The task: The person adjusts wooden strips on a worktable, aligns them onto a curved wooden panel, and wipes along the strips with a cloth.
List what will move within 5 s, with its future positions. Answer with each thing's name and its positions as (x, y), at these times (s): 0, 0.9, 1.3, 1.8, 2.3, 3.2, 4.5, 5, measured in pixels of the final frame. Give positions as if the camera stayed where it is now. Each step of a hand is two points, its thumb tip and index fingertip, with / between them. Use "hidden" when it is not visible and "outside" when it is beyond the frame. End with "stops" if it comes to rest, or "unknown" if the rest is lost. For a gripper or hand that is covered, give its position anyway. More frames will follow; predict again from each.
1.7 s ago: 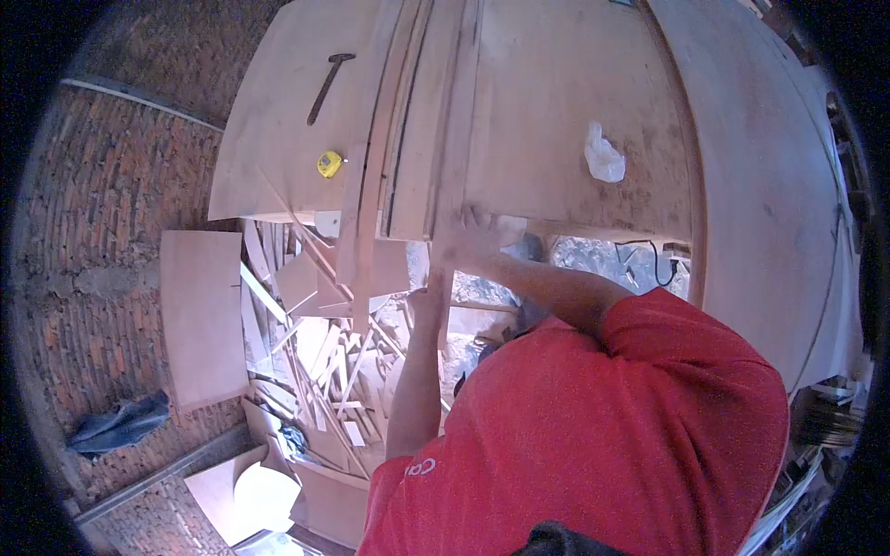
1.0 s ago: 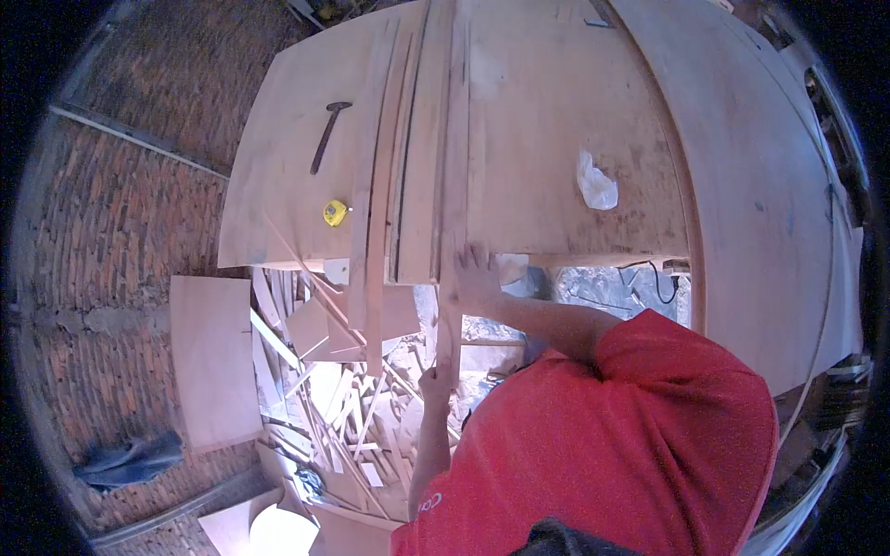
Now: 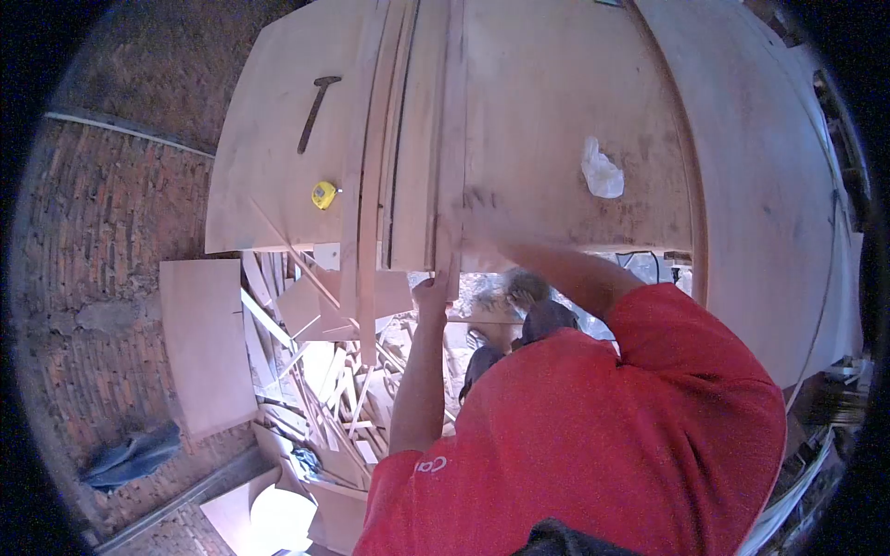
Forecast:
long wooden strip: (452, 139) (447, 128) (454, 108) (453, 79) (453, 72) (810, 233) (695, 279) (479, 228)
left hand: (443, 266)/(447, 283) (433, 310)/(426, 310) (421, 311)/(417, 310) (424, 305)/(421, 308) (429, 310)/(426, 312) (453, 319)/(447, 315) (510, 294)/(500, 267) (447, 374)/(430, 364)
right hand: (457, 240)/(458, 194) (451, 282)/(450, 244) (454, 247)/(452, 213) (452, 187)/(453, 167) (450, 166)/(451, 148) unknown

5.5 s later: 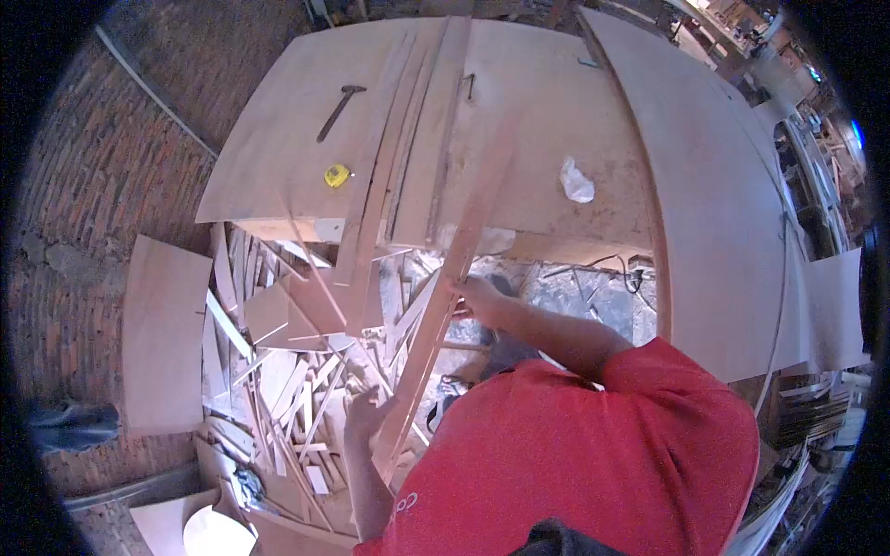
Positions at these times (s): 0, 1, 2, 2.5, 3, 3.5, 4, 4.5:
long wooden strip: (448, 285) (447, 237) (449, 214) (453, 206) (452, 217) (451, 215) (453, 197) (462, 161)
left hand: (396, 398)/(372, 384) (437, 398)/(432, 405) (439, 318)/(436, 330) (447, 292)/(444, 306) (419, 371)/(419, 389) (432, 386)/(430, 403) (435, 354)/(431, 372) (445, 310)/(439, 329)
right hand: (448, 281)/(444, 287) (454, 252)/(466, 220) (457, 187)/(464, 161) (456, 219)/(464, 186) (451, 229)/(464, 193) (452, 227)/(463, 189) (452, 191)/(463, 163) (459, 164)/(468, 139)

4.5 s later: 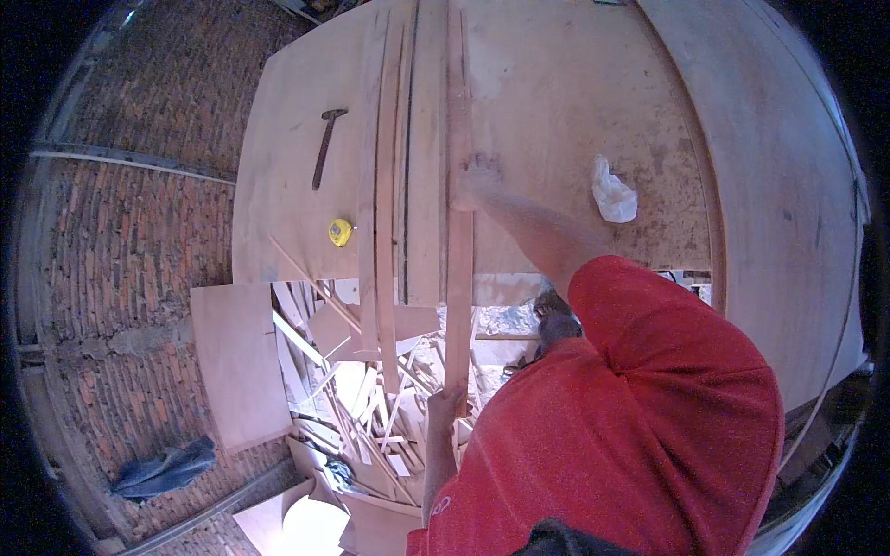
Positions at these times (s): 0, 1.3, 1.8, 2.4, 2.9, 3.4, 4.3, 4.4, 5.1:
long wooden strip: (460, 202) (327, 451) (311, 525) (300, 512) (325, 549) (306, 439) (327, 390) (311, 389) (245, 368)
thin wooden offcut: hidden (373, 479) (384, 350) stops
black power cord: hidden hidden hidden hidden (669, 298) (660, 273) stops
left hand: (463, 381)/(463, 392) (458, 508)/(460, 511) (428, 536)/(438, 537) (391, 513)/(394, 507) (422, 531)/(434, 533) (411, 480)/(417, 484) (405, 473)/(409, 478) (395, 467)/(398, 470) (382, 446)/(389, 452)
right hand: (461, 201)/(467, 161) (316, 457)/(322, 443) (530, 408)/(537, 401) (688, 297)/(692, 297) (648, 377)/(650, 364) (483, 420)/(479, 412) (435, 396)/(439, 387) (400, 355)/(401, 338) (346, 278)/(367, 241)

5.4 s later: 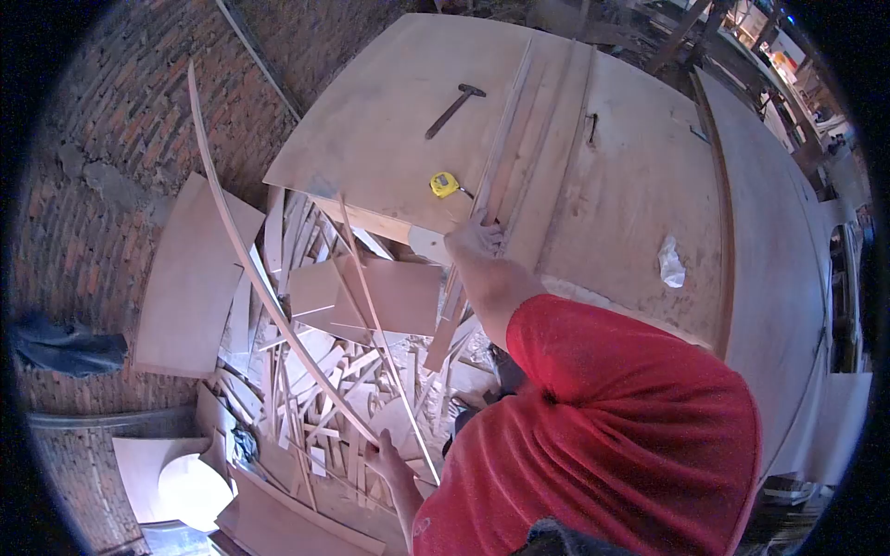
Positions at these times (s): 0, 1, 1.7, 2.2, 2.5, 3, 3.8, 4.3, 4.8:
long wooden strip: (253, 278) (261, 216) (711, 296) (769, 395) (760, 402) (758, 407) (739, 418) (745, 410) (713, 419)
long wooden strip: (498, 195) (653, 302) (756, 441) (768, 428) (776, 418) (763, 404) (750, 414) (748, 415) (720, 427)
bunch of pale wooden strips: (488, 181) (656, 283) (753, 438) (761, 433) (758, 440) (772, 418) stops
left hand: (383, 432)/(386, 442) (344, 435)/(337, 431) (592, 443)/(579, 443) (728, 441)/(720, 444) (727, 437)/(722, 444) (725, 447)/(714, 448) (716, 462)/(707, 455) (658, 492)/(656, 486) (551, 530)/(554, 511)
right hand: (459, 232)/(492, 211) (639, 315)/(648, 298) (736, 459)/(743, 456) (765, 443)/(766, 443) (762, 451)/(757, 453) (767, 397)/(764, 396) (753, 386)/(750, 386) (767, 380)/(763, 381) (741, 386)/(745, 385)

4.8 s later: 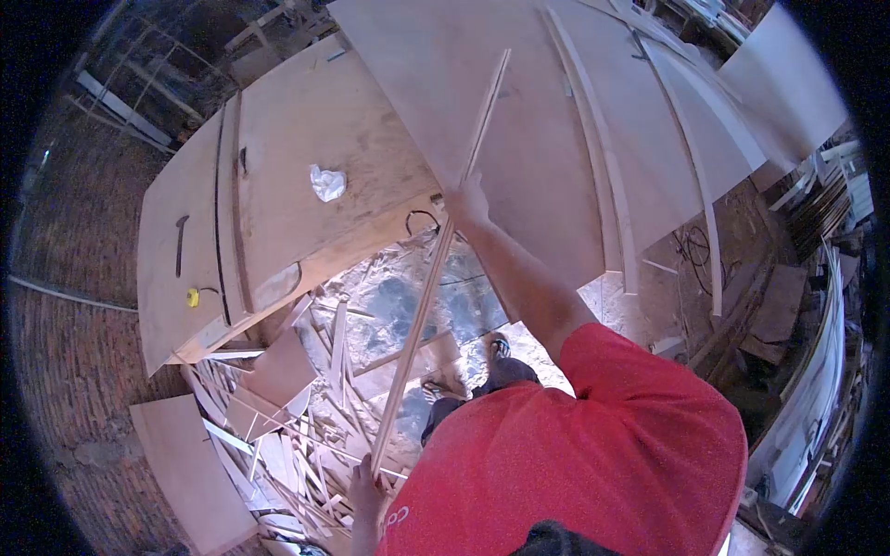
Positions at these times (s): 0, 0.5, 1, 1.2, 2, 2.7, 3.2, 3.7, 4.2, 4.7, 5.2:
long wooden strip: (442, 250) (354, 281) (291, 299) (276, 307) (284, 253) (514, 203) (719, 282) (760, 228) (750, 204) (746, 159) (718, 141)
long wooden strip: (445, 250) (357, 280) (293, 299) (278, 307) (287, 253) (517, 207) (719, 285) (761, 230) (751, 206) (747, 160) (719, 143)
crumpled white cloth: (327, 183) (327, 183) (327, 183) (327, 183) (352, 165) (722, 445) (741, 470) (774, 446) (806, 335) (804, 249) (787, 176)
left hand: (382, 474)/(365, 454) (360, 412)/(343, 392) (328, 420)/(326, 424) (323, 423)/(321, 429) (314, 385)/(312, 387) (477, 337)/(469, 342) (695, 335)/(689, 341) (754, 258)/(749, 262) (753, 241)/(745, 242) (751, 192)/(743, 185) (730, 181)/(727, 177)
right hand: (449, 186)/(471, 175) (344, 291)/(366, 264) (294, 319)/(304, 296) (304, 235)/(315, 213) (351, 161)/(346, 159) (742, 445)/(742, 435) (756, 465)/(754, 463) (789, 435)/(787, 437) (814, 323)/(812, 325) (809, 236)/(807, 238) (788, 167)/(785, 166)

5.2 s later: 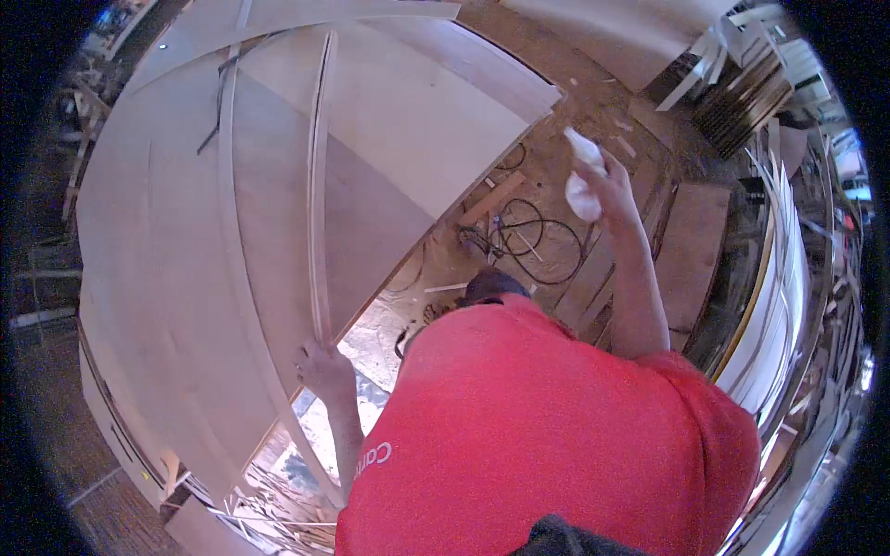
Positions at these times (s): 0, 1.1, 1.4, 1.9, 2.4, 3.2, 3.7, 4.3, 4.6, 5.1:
long wooden strip: (317, 243) (310, 197) (314, 182) (322, 162) (347, 204) stops
long wooden strip: (321, 243) (314, 198) (318, 182) (326, 161) (350, 203) stops
crumpled white cloth: (584, 178) (489, 90) (513, 72) (511, 51) (415, 36) (391, 50) (399, 38) stops
left hand: (329, 344)/(317, 345) (324, 270)/(309, 279) (323, 224)/(309, 233) (327, 161)/(315, 172) (351, 206)/(338, 213) (351, 204)/(338, 207) (353, 205)/(340, 209) stops
right hand: (576, 162)/(577, 151) (488, 103)/(478, 82) (500, 72)/(496, 70) (498, 21)/(488, 41) (387, 22)/(390, 24) (369, 31)/(372, 36) (367, 35)/(374, 38) (369, 44)/(384, 43) stops

